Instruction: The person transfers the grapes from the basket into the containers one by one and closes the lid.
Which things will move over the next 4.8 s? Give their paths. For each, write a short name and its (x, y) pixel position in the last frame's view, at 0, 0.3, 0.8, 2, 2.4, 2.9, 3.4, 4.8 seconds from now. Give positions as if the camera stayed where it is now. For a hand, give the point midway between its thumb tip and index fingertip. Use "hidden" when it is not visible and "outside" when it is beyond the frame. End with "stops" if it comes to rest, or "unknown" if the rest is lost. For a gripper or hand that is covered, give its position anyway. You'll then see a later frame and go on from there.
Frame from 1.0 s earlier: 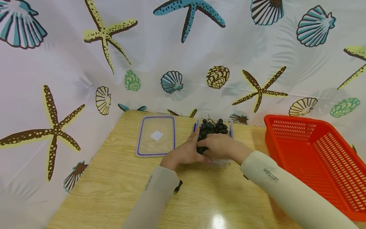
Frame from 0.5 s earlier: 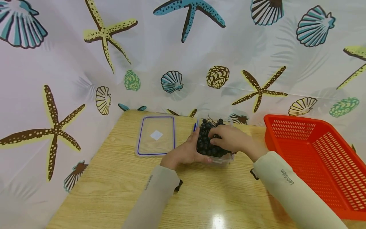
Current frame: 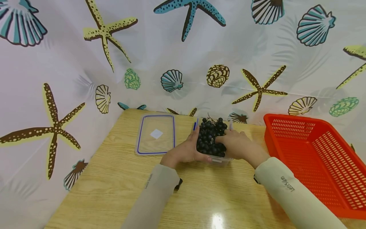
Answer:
bunch of dark grapes: (212, 137) (211, 136) (213, 137) (214, 136) (223, 133) stops
clear lid with blue rim: (156, 134) (156, 134) (156, 134) (156, 134) (156, 134) (156, 134) (157, 134) (161, 128)
right hand: (207, 145) (203, 146) (214, 128) (211, 141) (217, 130) (175, 129) (159, 128) (170, 122)

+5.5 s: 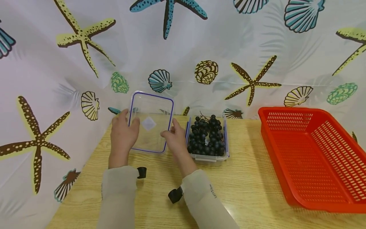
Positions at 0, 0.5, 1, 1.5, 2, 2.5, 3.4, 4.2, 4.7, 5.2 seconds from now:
clear lid with blue rim: (150, 123) (147, 116) (153, 110) (163, 108) (171, 104) (171, 108) (205, 122) (205, 128) (205, 131) (205, 132)
left hand: (128, 113) (124, 108) (123, 105) (131, 105) (136, 106) (140, 107) (174, 119) (178, 124) (180, 127) (180, 129)
right hand: (160, 123) (158, 123) (163, 119) (172, 113) (182, 108) (186, 106) (206, 121) (208, 127) (208, 130) (207, 132)

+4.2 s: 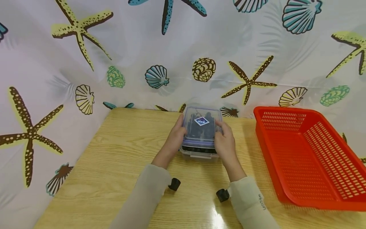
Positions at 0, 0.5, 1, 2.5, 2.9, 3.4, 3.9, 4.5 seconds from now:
left hand: (174, 121) (176, 124) (176, 126) stops

